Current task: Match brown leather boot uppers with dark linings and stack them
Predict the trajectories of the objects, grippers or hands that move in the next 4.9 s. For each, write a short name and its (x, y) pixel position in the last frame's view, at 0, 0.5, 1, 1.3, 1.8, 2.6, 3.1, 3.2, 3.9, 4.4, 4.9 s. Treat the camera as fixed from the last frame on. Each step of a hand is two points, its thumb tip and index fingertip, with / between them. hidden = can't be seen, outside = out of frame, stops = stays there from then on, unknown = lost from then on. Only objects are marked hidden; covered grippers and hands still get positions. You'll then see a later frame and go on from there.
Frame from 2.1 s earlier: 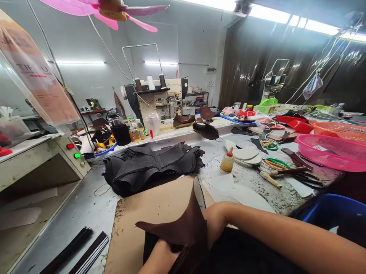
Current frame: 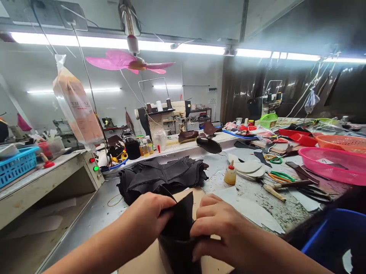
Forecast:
brown leather boot upper: (180, 255) (194, 233) (197, 229) (199, 230) (187, 232) (165, 227) (180, 231) (184, 229) (222, 222) (237, 212) (234, 217)
black boot lining: (180, 217) (190, 206) (194, 204) (196, 206) (178, 191) (165, 183) (181, 188) (186, 190) (220, 205) hidden hidden
left hand: (172, 215)/(177, 225) (181, 210)/(191, 223) (186, 213)/(196, 226) (186, 222)/(192, 221) (176, 222)/(178, 229) (162, 194)/(157, 196) (185, 197)/(178, 209) (188, 207)/(180, 212) (223, 196)/(222, 205) (220, 225)/(225, 209) (213, 213)/(222, 214)
right hand: (189, 253)/(191, 242) (195, 221)/(199, 222) (199, 215)/(203, 215) (198, 216)/(193, 197) (191, 221)/(181, 219) (179, 253)/(175, 246) (189, 248)/(178, 230) (200, 249)/(188, 234) (245, 232)/(253, 232) (253, 217)/(239, 214) (242, 216)/(238, 215)

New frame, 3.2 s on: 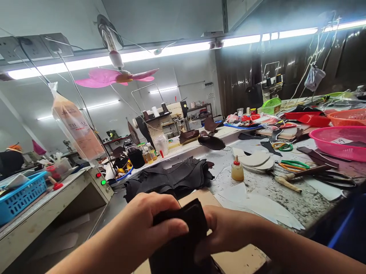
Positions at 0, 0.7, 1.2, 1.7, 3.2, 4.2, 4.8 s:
brown leather boot upper: (180, 247) (222, 233) (237, 220) (234, 227) (219, 222) (198, 224) (196, 228)
black boot lining: (181, 202) (219, 213) hidden hidden hidden hidden (195, 199)
left hand: (181, 223)/(175, 228) (222, 203)/(222, 213) (219, 237)/(226, 217) (211, 224)/(222, 225) (191, 208)/(196, 203) (196, 193)/(197, 201) (189, 212)/(198, 212)
right hand: (198, 268)/(187, 250) (246, 245)/(256, 242) (255, 225)/(239, 222) (242, 225)/(240, 222) (204, 208)/(209, 207) (203, 225)/(209, 222) (203, 242)/(222, 225)

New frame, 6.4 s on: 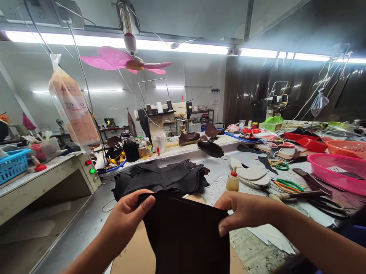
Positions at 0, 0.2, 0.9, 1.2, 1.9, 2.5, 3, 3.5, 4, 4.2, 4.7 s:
brown leather boot upper: (189, 240) (184, 251) (199, 217) (172, 227) (173, 226) (175, 233) (175, 247) (177, 225) (182, 208) (187, 203) (198, 197)
black boot lining: hidden hidden hidden (196, 236) (198, 233) (204, 249) outside (184, 256) (189, 246) (191, 238) (196, 227)
left hand: (157, 196)/(157, 203) (174, 212)/(173, 213) (166, 168)/(160, 185) (143, 211)/(148, 219) (148, 209)/(152, 215) (149, 210)/(152, 220) (157, 269)/(145, 244) (156, 240)/(161, 218) (157, 217)/(167, 208) (169, 209)/(178, 200) (184, 198)/(188, 200)
right hand: (220, 241)/(218, 239) (200, 249)/(199, 244) (182, 176)/(180, 176) (197, 271)/(187, 262) (183, 252)/(175, 258) outside/(165, 271) outside/(177, 266) (185, 238)/(188, 231) (190, 215)/(192, 222) (189, 204)/(191, 210) (191, 194)/(194, 193)

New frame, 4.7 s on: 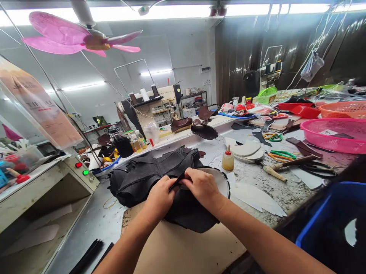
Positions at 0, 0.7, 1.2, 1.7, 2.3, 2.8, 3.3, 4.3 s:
brown leather boot upper: (189, 183) (197, 186) (179, 202) (178, 199) (188, 189) (186, 190) (196, 190) outside
black boot lining: (189, 212) (189, 226) (194, 232) (194, 229) (185, 227) (201, 216) (207, 212) (213, 227)
left hand: (175, 186)/(180, 187) (179, 194)/(183, 192) (180, 209)/(189, 198) (181, 204)/(189, 200) (178, 190)/(180, 200) (174, 185)/(175, 178) (189, 188)/(190, 181) unknown
right hand: (182, 181)/(184, 180) (211, 209)/(191, 207) (189, 206)/(187, 200) (190, 194)/(189, 196) (212, 205)/(193, 195) unknown

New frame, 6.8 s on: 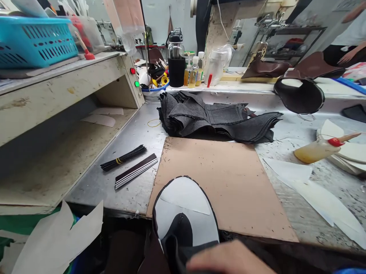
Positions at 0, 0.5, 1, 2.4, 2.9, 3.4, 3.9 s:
brown leather boot upper: (183, 217) (167, 223) (163, 212) (173, 246) (170, 172) (181, 188) (178, 188)
black boot lining: (183, 251) (187, 224) (180, 205) (179, 236) (198, 199) (214, 208) (200, 208)
right hand: outside (183, 188)/(181, 184) (185, 189)/(184, 180) (183, 192)/(179, 181) (223, 197)/(216, 199) (241, 203)/(235, 195) (187, 211)/(180, 204)

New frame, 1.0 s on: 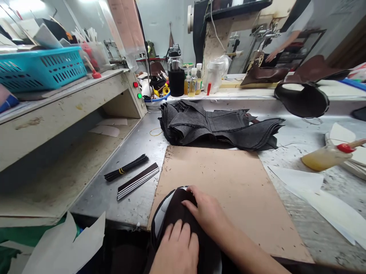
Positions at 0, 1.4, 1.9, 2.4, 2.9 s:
brown leather boot upper: (166, 225) (174, 264) (172, 183) (183, 199) (181, 199)
black boot lining: (183, 217) (181, 253) (201, 212) (218, 222) (203, 220)
right hand: (188, 200)/(187, 189) (184, 205)/(180, 192) (227, 210)/(220, 211) (246, 217)/(240, 207) (190, 224)/(183, 216)

